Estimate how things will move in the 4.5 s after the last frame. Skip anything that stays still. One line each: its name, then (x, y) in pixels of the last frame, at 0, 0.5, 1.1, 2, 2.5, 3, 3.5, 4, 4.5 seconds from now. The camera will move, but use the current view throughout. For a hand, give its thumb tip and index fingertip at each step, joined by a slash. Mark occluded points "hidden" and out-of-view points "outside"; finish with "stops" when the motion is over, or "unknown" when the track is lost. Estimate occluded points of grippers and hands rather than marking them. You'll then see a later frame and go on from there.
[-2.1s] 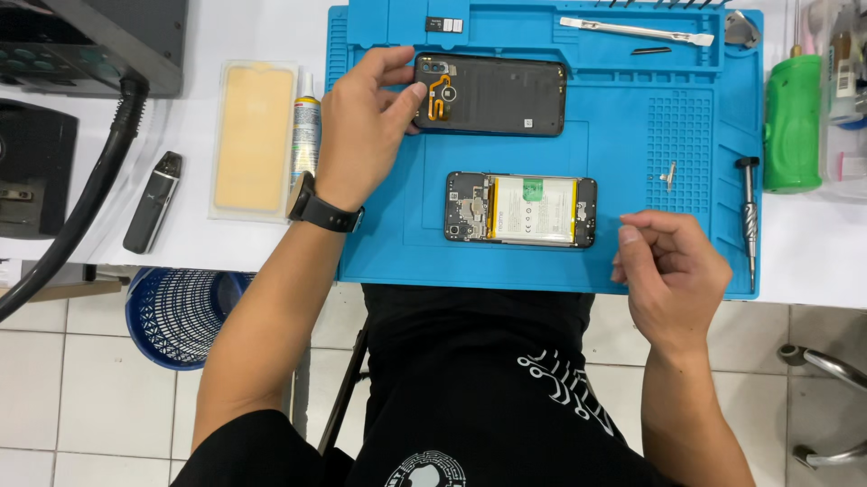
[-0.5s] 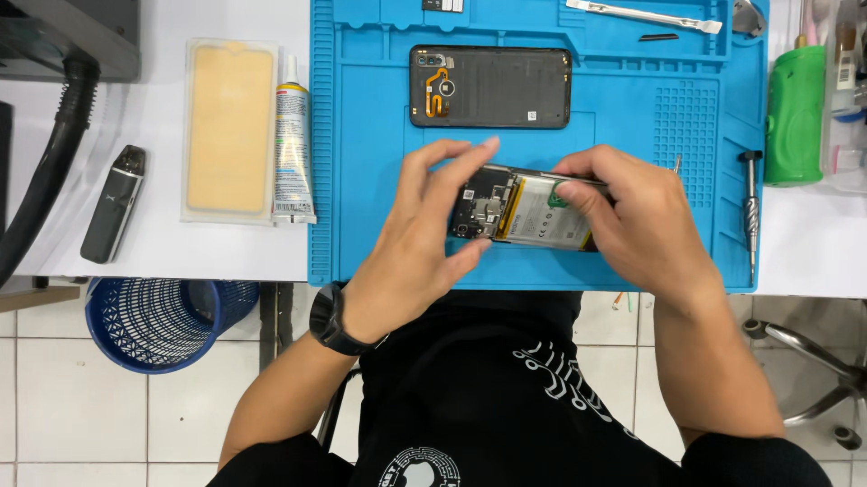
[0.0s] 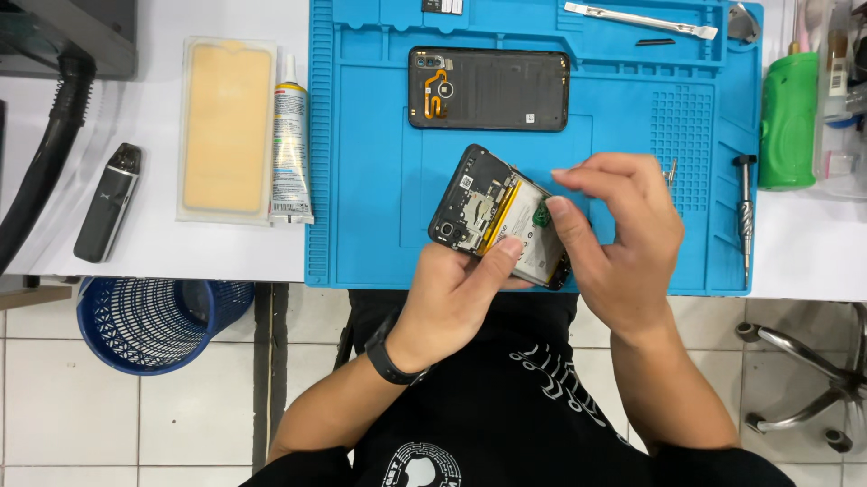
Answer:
opened phone body with exposed battery: (504, 221) (512, 228) (508, 228) (503, 274) (505, 294) (507, 276) (501, 253) (499, 206) (505, 215)
left hand: (518, 245)/(531, 218) (526, 261)/(497, 294) (521, 262)/(494, 291) (504, 288)/(515, 276) (505, 307)/(519, 301) (510, 290)/(523, 282) (503, 272)/(519, 251) (498, 250)/(501, 208) (456, 261)/(445, 161)
right hand: (556, 193)/(562, 176) (521, 190)/(524, 194) (517, 190)/(518, 193) (535, 240)/(532, 231) (543, 266)/(541, 253) (542, 242)/(542, 231) (561, 233)/(560, 199) (517, 259)/(536, 178) (542, 254)/(555, 170)

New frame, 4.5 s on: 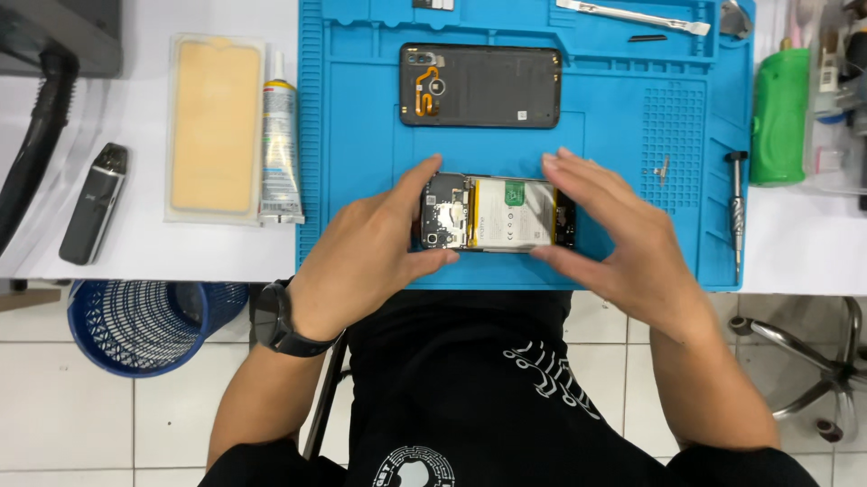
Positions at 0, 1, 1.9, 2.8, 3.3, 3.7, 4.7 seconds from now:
black and silver precision screwdriver: (737, 214) (782, 196) (488, 145) (474, 147) (474, 146) (467, 148) (486, 131)
left hand: (449, 261)/(436, 160) (474, 245)/(445, 151) (466, 251)/(448, 161) (466, 248)/(444, 158) (446, 219)/(445, 156) (444, 186)/(444, 161) (422, 169)/(438, 161)
right hand: (535, 253)/(546, 168) (785, 193)/(821, 175) (483, 153)/(492, 140) (463, 194)/(467, 139) (453, 158)/(468, 132) (463, 185)/(467, 129) (480, 144)/(481, 128)

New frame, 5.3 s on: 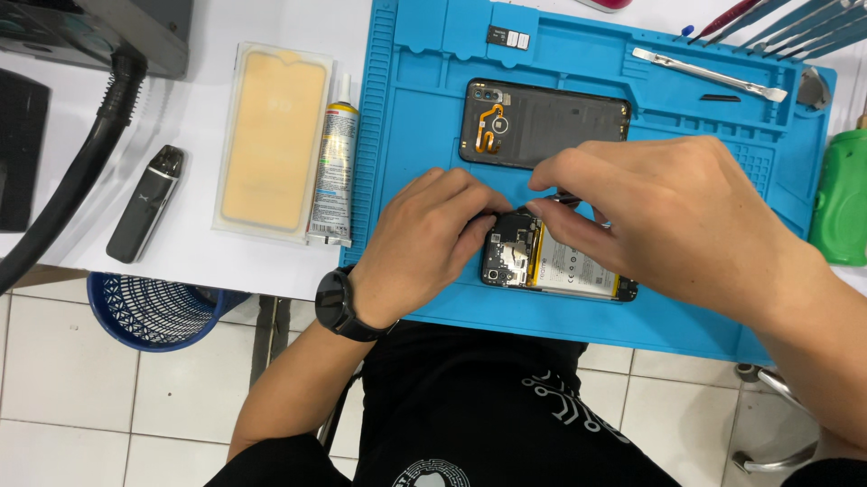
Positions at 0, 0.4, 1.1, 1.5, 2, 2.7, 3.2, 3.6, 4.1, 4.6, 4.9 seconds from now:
black and silver precision screwdriver: (562, 198) (551, 205) (549, 201) (567, 199) (556, 213) (540, 236) (534, 232) (530, 229) (532, 226) (532, 227) (541, 220)
left hand: (491, 216)/(502, 210) (489, 218)/(505, 208) (497, 217)/(500, 210) (492, 210)/(478, 211) (445, 189)/(445, 194) (452, 195)/(456, 190) (484, 270)/(487, 222) (476, 266)/(484, 220) (472, 265)/(484, 222) stops
right hand: (546, 205)/(548, 189) (541, 213)/(570, 209) (529, 209)/(552, 192) (563, 192)/(563, 178) (531, 219)/(532, 205) (516, 267)/(526, 221) (519, 242)/(550, 248) (536, 244)/(522, 213) (507, 255)/(537, 208) (530, 240)/(519, 204) (517, 232)/(533, 208)

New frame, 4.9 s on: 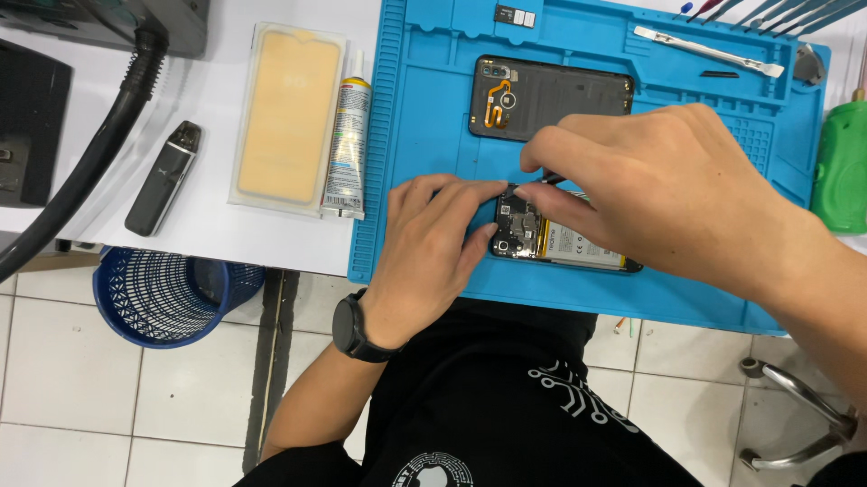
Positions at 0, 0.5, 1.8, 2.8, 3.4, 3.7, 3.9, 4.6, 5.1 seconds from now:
opened phone body with exposed battery: (568, 229) (568, 229) (568, 229) (568, 229) (568, 229) (572, 224) (574, 216) (582, 207) (582, 207)
black and silver precision screwdriver: (554, 177) (593, 177) (614, 244) hidden hidden hidden (560, 243) (567, 238) (572, 236)
left hand: (488, 225)/(502, 189) (485, 189)/(491, 204) (495, 191)/(496, 207) (458, 137)/(465, 154) (512, 268)/(536, 185) (517, 257)/(535, 183) (517, 247)/(537, 179) (526, 249)/(547, 216) (536, 246)/(538, 227)
right hand: (531, 190)/(546, 166) (570, 185)/(583, 167) (598, 247)/(600, 238) (580, 273)/(615, 281) (559, 289)/(622, 282) (585, 269)/(597, 268) (592, 251)/(615, 265) (588, 243)/(626, 255) (585, 249)/(620, 246)

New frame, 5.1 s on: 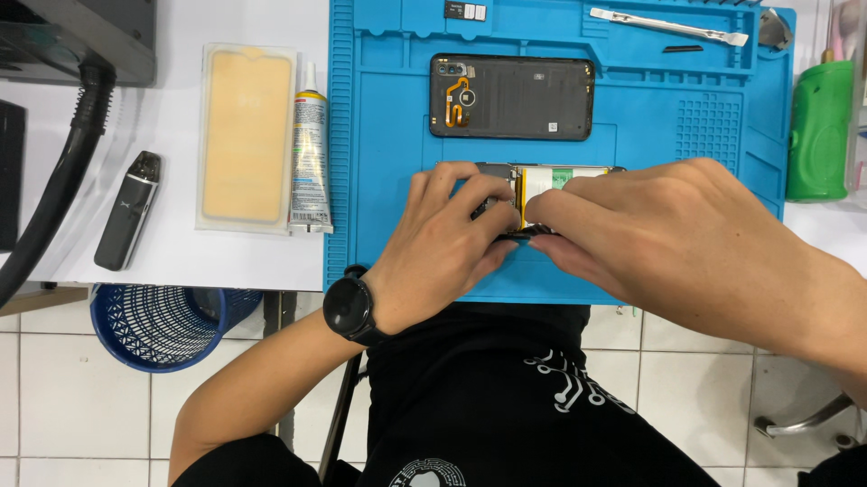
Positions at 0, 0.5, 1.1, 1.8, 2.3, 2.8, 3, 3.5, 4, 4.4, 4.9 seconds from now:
black and silver precision screwdriver: (536, 231) (536, 231) (513, 232) (513, 232) (510, 232) (507, 233) (506, 234) (507, 226) (494, 222) hidden hidden
left hand: (508, 242)/(506, 223) (456, 163)/(442, 165) (435, 150)/(429, 149) (438, 160)/(437, 159) (476, 236)/(485, 210) (486, 242)/(488, 216) (497, 241)/(482, 229) (437, 166)/(434, 171) (428, 156)/(428, 154) (433, 159)/(430, 157) (427, 160)/(441, 150)
right hand: (551, 243)/(584, 237) (537, 241)/(540, 227) (513, 239)/(553, 233) (516, 245)/(561, 236) (525, 257)/(507, 216) (523, 237)/(553, 233) (524, 232)/(544, 233) (512, 229)/(525, 219) (489, 230)/(535, 220) (504, 231)/(498, 228) (490, 235)/(529, 220)

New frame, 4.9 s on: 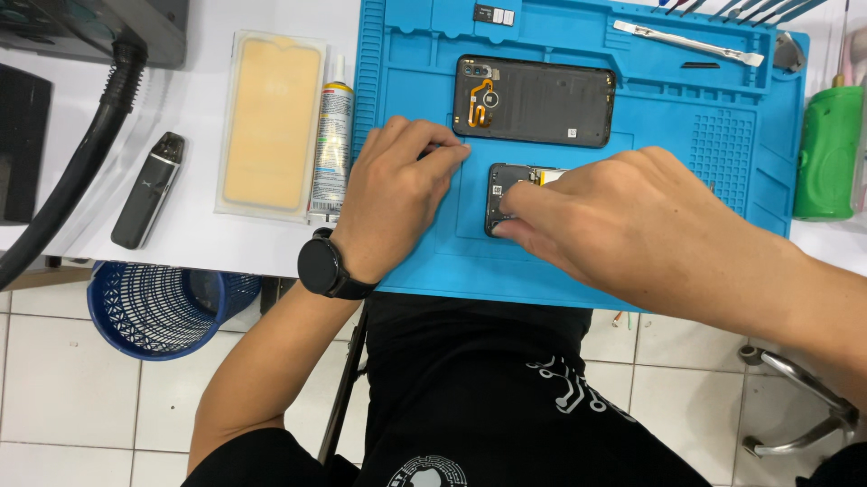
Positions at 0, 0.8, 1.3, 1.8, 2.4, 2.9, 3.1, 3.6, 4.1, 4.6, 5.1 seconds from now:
black and silver precision screwdriver: hidden hidden (508, 220) (511, 220) (535, 197) (520, 201) (526, 208) (521, 202) (524, 205) stops
left hand: (449, 157)/(464, 147) (472, 231)/(491, 207) (481, 241)/(490, 216) (490, 231)/(482, 225) (455, 162)/(453, 160) (449, 153)/(452, 151) (453, 157)/(455, 154) (460, 171)/(454, 165) (489, 237)/(503, 196) (490, 237)/(498, 200) (492, 234)/(496, 202)
right hand: (510, 232)/(551, 219) (537, 228)/(541, 224) (509, 236)/(573, 232) (525, 221)/(561, 224) (532, 200)/(551, 193) (523, 208)/(548, 206) (506, 232)/(546, 205) (532, 209)/(560, 208) (521, 229)/(534, 192) (535, 218)/(542, 194) (515, 227)/(546, 194)

